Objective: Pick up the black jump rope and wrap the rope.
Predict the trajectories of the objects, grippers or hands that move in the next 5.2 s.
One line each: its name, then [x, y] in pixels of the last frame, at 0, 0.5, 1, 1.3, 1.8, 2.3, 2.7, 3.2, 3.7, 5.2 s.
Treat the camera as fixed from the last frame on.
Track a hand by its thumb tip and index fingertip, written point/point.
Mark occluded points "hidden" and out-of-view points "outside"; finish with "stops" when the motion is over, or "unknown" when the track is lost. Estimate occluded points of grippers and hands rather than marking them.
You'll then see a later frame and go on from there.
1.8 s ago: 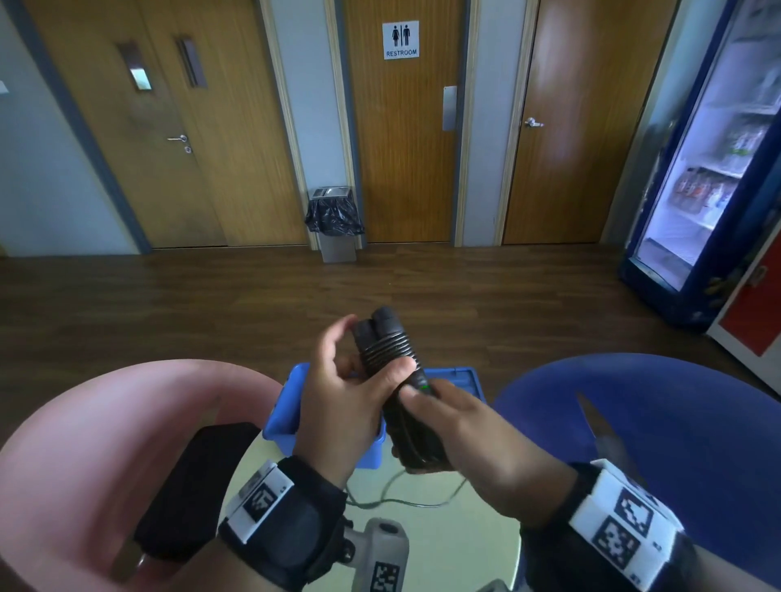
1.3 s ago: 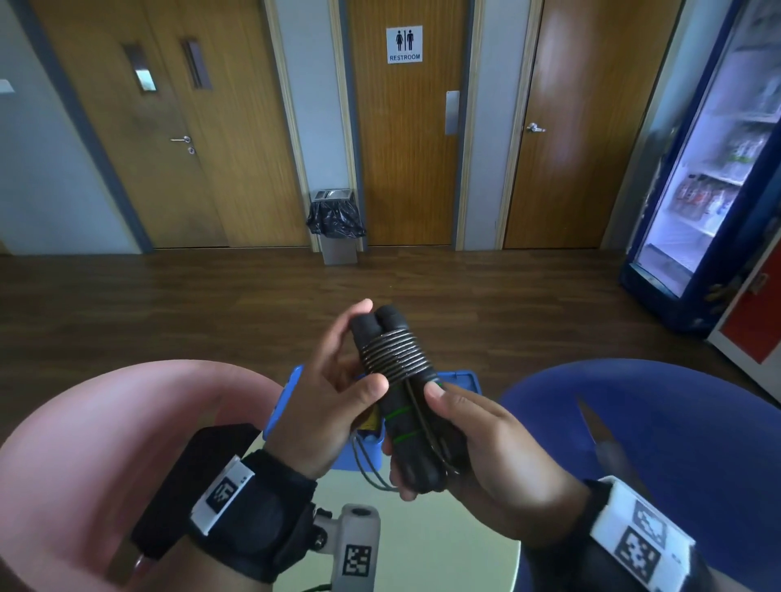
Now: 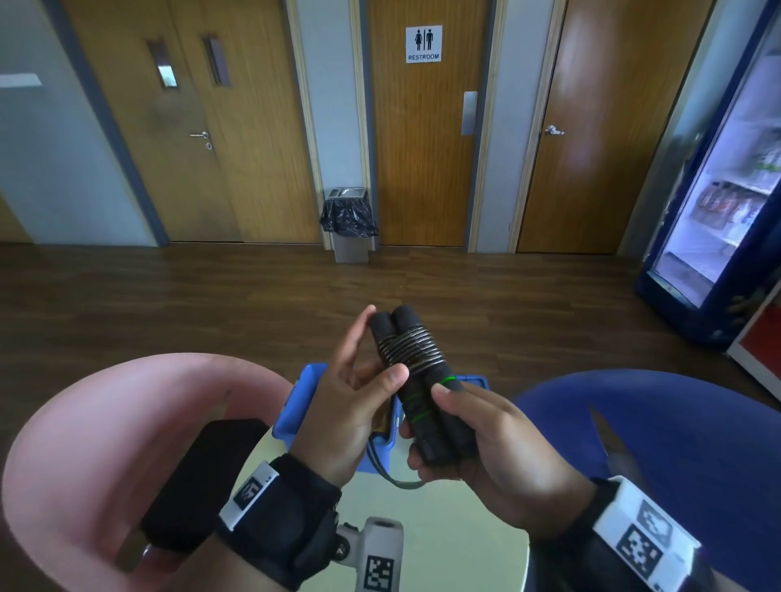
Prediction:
black jump rope with green-ringed handles: [423, 382] [433, 375] [441, 381] [422, 368] [367, 362] [277, 323] [240, 316] [206, 310] [150, 320] [139, 307]
left hand: [411, 378]/[382, 314] [424, 381]/[393, 310] [444, 384]/[418, 297] [438, 377]/[395, 298] [373, 374]/[340, 289] [270, 331]/[274, 262] [234, 318]/[233, 259] [201, 318]/[190, 252] [129, 324]/[194, 260] [103, 306]/[145, 323]
right hand: [428, 395]/[406, 408] [447, 391]/[423, 400] [450, 377]/[393, 403] [420, 400]/[418, 383] [367, 430]/[354, 414] [259, 367]/[244, 358] [225, 346]/[235, 345] [184, 373]/[227, 343] [92, 371]/[127, 361] [99, 375]/[130, 347]

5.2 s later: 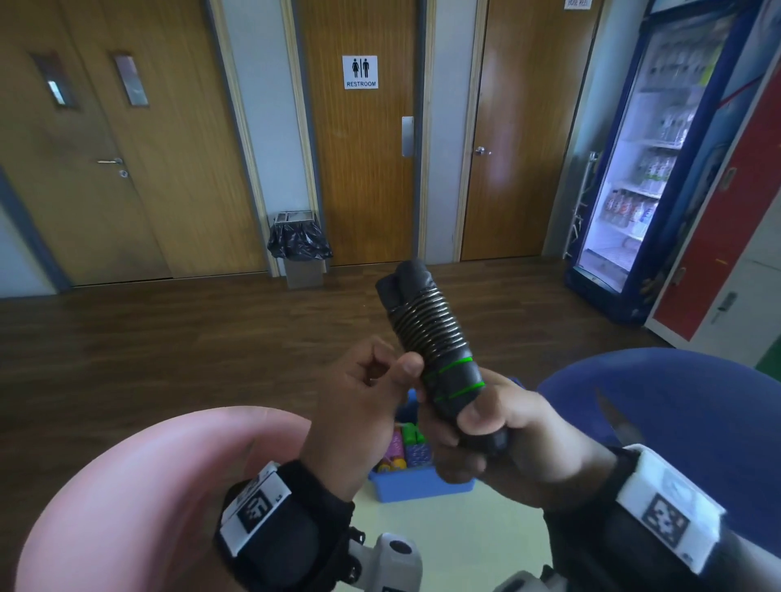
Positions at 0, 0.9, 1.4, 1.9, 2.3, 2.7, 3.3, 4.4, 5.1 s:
black jump rope with green-ringed handles: [443, 354] [426, 354] [408, 356] [378, 356] [420, 347] [423, 350] [414, 374] [376, 384] [385, 385]
left hand: [425, 358]/[406, 373] [424, 359]/[413, 373] [396, 367]/[381, 341] [390, 354]/[366, 307] [410, 353]/[360, 392] [394, 357]/[381, 398] [404, 383]/[366, 302] [373, 362]/[374, 360] [382, 350]/[413, 371]
right hand: [467, 432]/[429, 399] [435, 339]/[403, 372] [421, 332]/[369, 382] [390, 362]/[360, 394] [414, 368]/[412, 347] [412, 372]/[413, 366] [411, 399]/[411, 404] [399, 376]/[418, 405] [406, 373]/[400, 330]

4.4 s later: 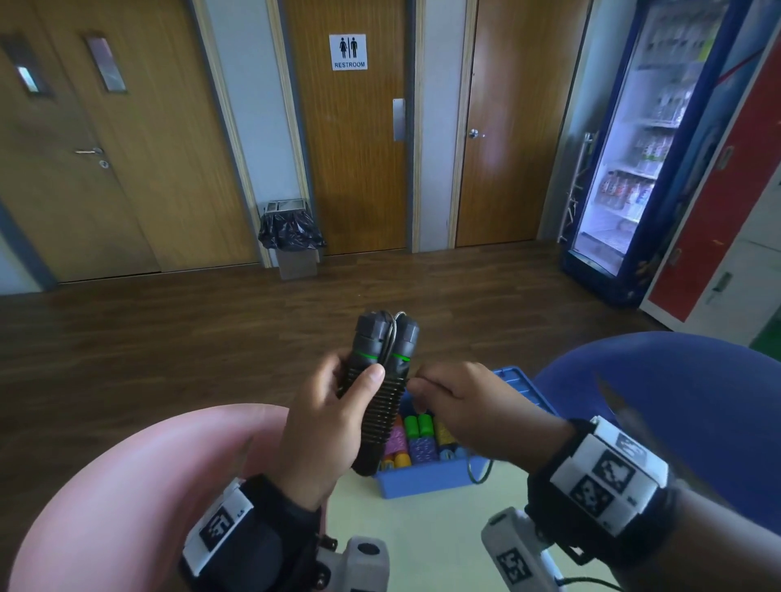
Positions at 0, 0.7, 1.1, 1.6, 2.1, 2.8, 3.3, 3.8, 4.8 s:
black jump rope with green-ringed handles: [382, 388] [393, 392] [411, 377] [389, 386] [336, 376] [356, 384] [389, 399] [374, 398] [373, 435]
left hand: [379, 366]/[379, 362] [389, 353]/[423, 375] [389, 337]/[434, 375] [382, 357]/[392, 377] [325, 344]/[353, 368] [352, 355]/[371, 382] [399, 366]/[392, 381] [374, 371]/[378, 394] [369, 386]/[412, 445]
right hand: [407, 378]/[427, 408] [418, 380]/[406, 329] [391, 353]/[424, 316] [408, 374]/[421, 342] [482, 367]/[478, 371] [517, 352]/[512, 356] [412, 395]/[414, 377] [425, 380]/[442, 388] [406, 362]/[382, 352]

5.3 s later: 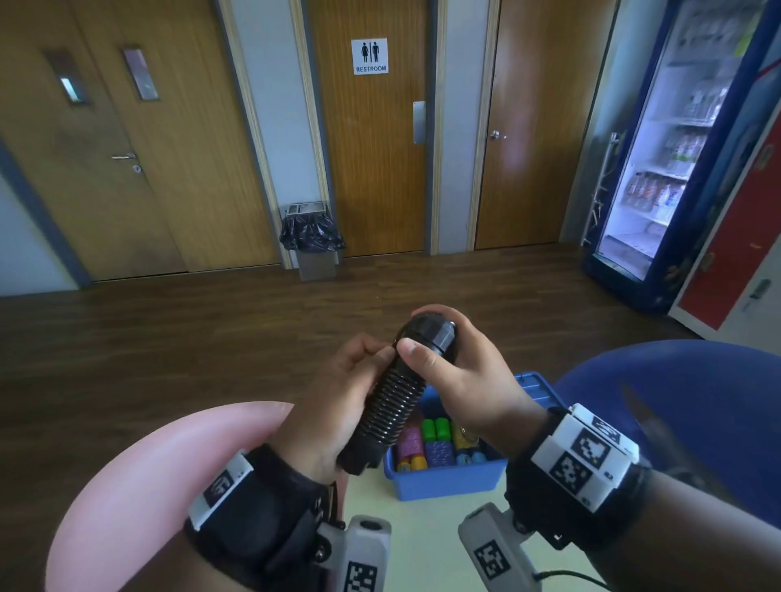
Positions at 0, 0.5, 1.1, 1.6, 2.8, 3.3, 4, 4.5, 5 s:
black jump rope with green-ringed handles: [397, 391] [401, 376] [399, 405] [384, 395] [367, 420] [374, 409] [386, 394] [367, 368] [337, 367]
left hand: [392, 347]/[394, 359] [431, 386]/[413, 360] [403, 380]/[422, 383] [381, 370]/[397, 370] [364, 390]/[383, 404] [373, 383]/[403, 389] [369, 347]/[398, 369] [393, 357]/[369, 351] [344, 337]/[341, 347]
right hand: [398, 345]/[410, 323] [399, 337]/[417, 316] [396, 391]/[419, 342] [370, 420]/[399, 380] [351, 467]/[384, 441] [372, 477]/[411, 424] [373, 440]/[391, 426] [396, 405]/[384, 437] [390, 415]/[370, 433]

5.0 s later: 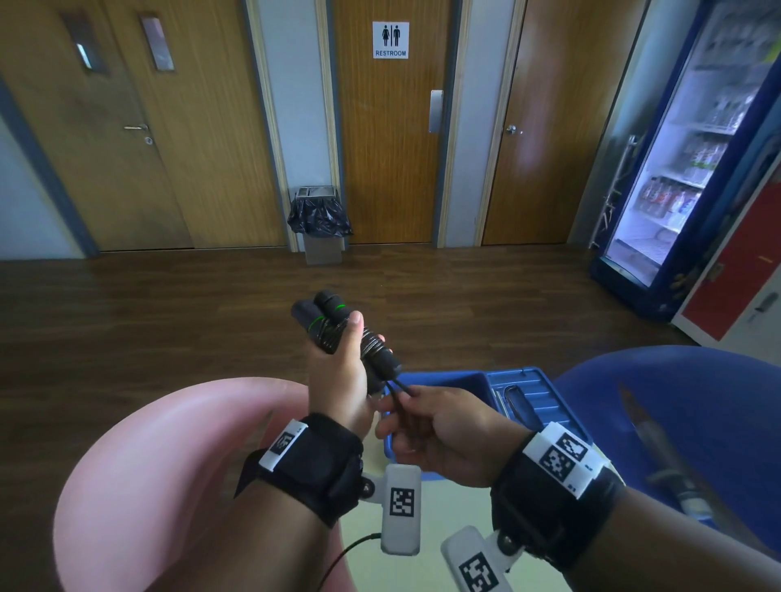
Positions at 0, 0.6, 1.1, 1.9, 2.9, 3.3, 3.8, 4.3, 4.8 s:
black jump rope with green-ringed handles: [351, 342] [345, 349] [363, 342] [403, 405] [376, 372] [343, 371] [354, 369] [346, 367] [360, 392]
left hand: [359, 313]/[355, 324] [357, 316]/[344, 334] [388, 341]/[357, 319] [402, 330]/[440, 365] [375, 349]/[367, 333] [371, 359]/[367, 349] [403, 384]/[369, 340] [381, 375]/[381, 341] [360, 327]/[378, 339]
right hand: [400, 391]/[381, 407] [381, 396]/[411, 431] [388, 395]/[393, 430] [404, 404]/[406, 348] [377, 337]/[376, 340] [358, 345]/[362, 320] [358, 339]/[385, 379] [366, 335]/[376, 378] [363, 311]/[347, 348]

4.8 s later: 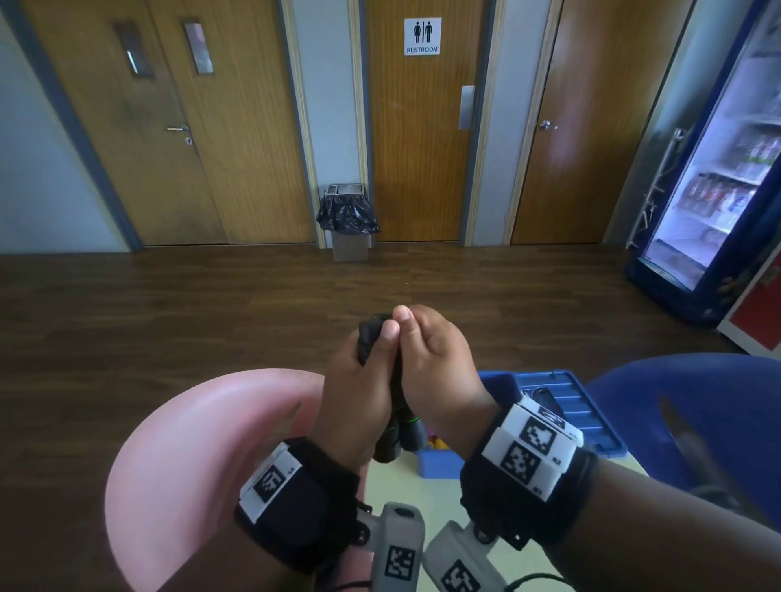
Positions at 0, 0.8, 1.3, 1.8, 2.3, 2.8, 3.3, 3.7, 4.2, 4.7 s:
black jump rope with green-ringed handles: [393, 385] [371, 353] [358, 347] [369, 385] [351, 405] [344, 404] [343, 412] [333, 393] [373, 389] [383, 385]
left hand: [394, 321]/[410, 334] [399, 360]/[386, 314] [367, 335]/[369, 313] [356, 328]/[380, 333] [345, 349]/[382, 357] [333, 348]/[382, 366] [318, 353]/[367, 369] [313, 338]/[366, 356] [374, 338]/[379, 340] [364, 303]/[395, 328]
right hand: [398, 306]/[381, 342] [410, 311]/[407, 350] [381, 320]/[377, 350] [337, 350]/[368, 349] [337, 400]/[359, 361] [327, 396]/[351, 360] [326, 389]/[360, 390] [305, 460]/[345, 386] [393, 427]/[369, 400] [365, 391]/[362, 347]

